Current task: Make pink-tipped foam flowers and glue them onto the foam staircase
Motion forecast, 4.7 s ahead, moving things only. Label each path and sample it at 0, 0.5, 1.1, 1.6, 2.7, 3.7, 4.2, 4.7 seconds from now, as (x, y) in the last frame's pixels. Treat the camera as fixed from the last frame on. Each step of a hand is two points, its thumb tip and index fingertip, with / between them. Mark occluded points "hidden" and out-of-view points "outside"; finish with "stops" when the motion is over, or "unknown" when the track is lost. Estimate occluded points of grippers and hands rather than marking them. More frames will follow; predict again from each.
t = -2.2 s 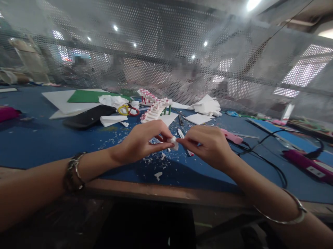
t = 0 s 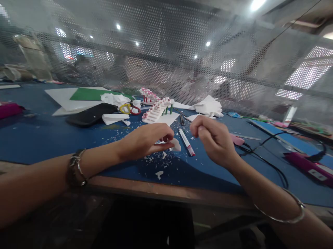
small white foam flower: (175, 144) (169, 136) (177, 156) (180, 155) (171, 130) (169, 133) (168, 140) (165, 140)
left hand: (172, 145)/(170, 141) (169, 140)/(168, 134) (178, 149)/(174, 141) (188, 159)/(168, 153) (174, 133)/(176, 129) (173, 140)/(175, 149) (172, 145)/(176, 149) (180, 134)/(175, 146)
right hand: (198, 129)/(193, 138) (188, 131)/(186, 138) (199, 119)/(200, 128) (194, 128)/(195, 128) (171, 127)/(163, 128) (168, 137)/(161, 132) (166, 144)/(158, 138) (170, 138)/(164, 139)

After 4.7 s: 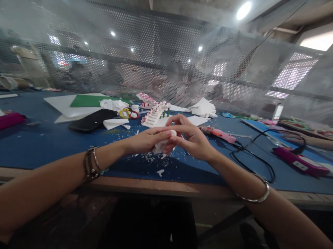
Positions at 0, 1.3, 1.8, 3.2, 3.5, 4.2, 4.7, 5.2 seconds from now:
small white foam flower: (165, 140) (172, 130) (173, 133) (170, 133) (170, 133) (170, 133) (171, 134) (172, 132)
left hand: (177, 134)/(173, 145) (175, 131)/(174, 136) (174, 138)/(166, 145) (168, 140)/(165, 141) (171, 138)/(165, 142) (171, 137)/(165, 140) (171, 129)/(169, 139) (172, 131)/(170, 135)
right hand: (169, 138)/(163, 139) (171, 134)/(168, 128) (170, 139)/(165, 132) (170, 135)/(164, 133) (171, 136)/(165, 131) (170, 136)/(166, 134) (171, 137)/(170, 136) (172, 136)/(168, 131)

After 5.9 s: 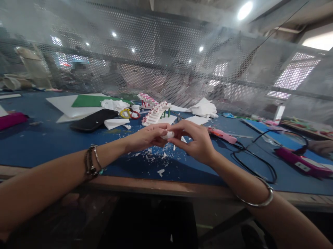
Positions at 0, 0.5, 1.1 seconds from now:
small white foam flower: (169, 135) (168, 142) (170, 134)
left hand: (169, 134)/(169, 137) (165, 143)/(168, 142) (171, 137)/(175, 137)
right hand: (169, 140)/(167, 134) (164, 148)/(165, 139) (173, 135)/(167, 134)

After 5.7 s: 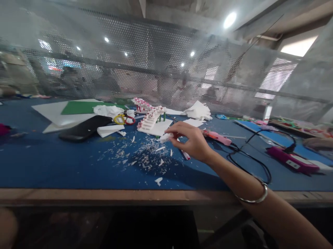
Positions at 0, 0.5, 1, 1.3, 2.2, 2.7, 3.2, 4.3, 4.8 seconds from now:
small white foam flower: (165, 138) (167, 144) (164, 144) (160, 142) (161, 156) (161, 153) (161, 150) stops
white marker with pink cap: (183, 150) (183, 150) (183, 150) (183, 150) (202, 130) (197, 142) (197, 141) (199, 143) (202, 147)
right hand: (170, 139)/(165, 136) (166, 144)/(164, 146) (161, 150)/(159, 143) (179, 137)/(172, 134) (194, 126)/(187, 130) (190, 137)/(188, 145) (191, 135)/(188, 143) (190, 139)/(183, 144) (188, 146)/(180, 150)

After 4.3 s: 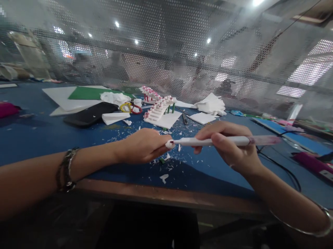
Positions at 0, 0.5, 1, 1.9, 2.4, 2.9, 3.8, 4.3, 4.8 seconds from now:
small white foam flower: (170, 144) (170, 144) (171, 143) (167, 134) (167, 133) (167, 131) (169, 132) (170, 141) (173, 135)
white marker with pink cap: (225, 141) (229, 147) (232, 142) (230, 147) (230, 144) (227, 145) (233, 140) (235, 144) hidden
left hand: (173, 147)/(159, 153) (172, 148)/(157, 153) (167, 141)/(158, 147) (168, 135)/(161, 141) (169, 136)/(161, 145) (171, 136)/(161, 151) (173, 138)/(162, 152) (173, 141)/(165, 153) (174, 137)/(166, 148)
right hand: (210, 135)/(200, 140) (207, 143)/(196, 147) (213, 138)/(200, 143) (216, 149)/(197, 143) (213, 146)/(198, 141) (215, 146)/(198, 140) (215, 141)/(199, 138) (231, 141)/(207, 140) unknown

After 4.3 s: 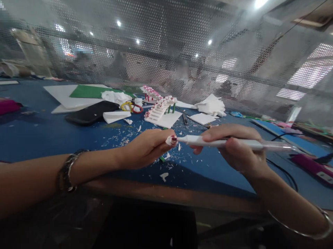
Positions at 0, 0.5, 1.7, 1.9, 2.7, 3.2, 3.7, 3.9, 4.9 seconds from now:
small white foam flower: (171, 140) (173, 134) (172, 135) (172, 133) (170, 127) (169, 126) (169, 125) (169, 127) (166, 127)
white marker with pink cap: (234, 144) hidden (240, 156) (244, 153) (222, 149) (214, 150) (218, 154) (212, 156) (220, 160)
left hand: (174, 140)/(166, 152) (174, 137)/(166, 147) (172, 136)/(164, 145) (173, 134)/(163, 144) (169, 130)/(161, 138) (169, 130)/(162, 137) (173, 131)/(164, 142) (173, 132)/(164, 143) (170, 130)/(169, 140)

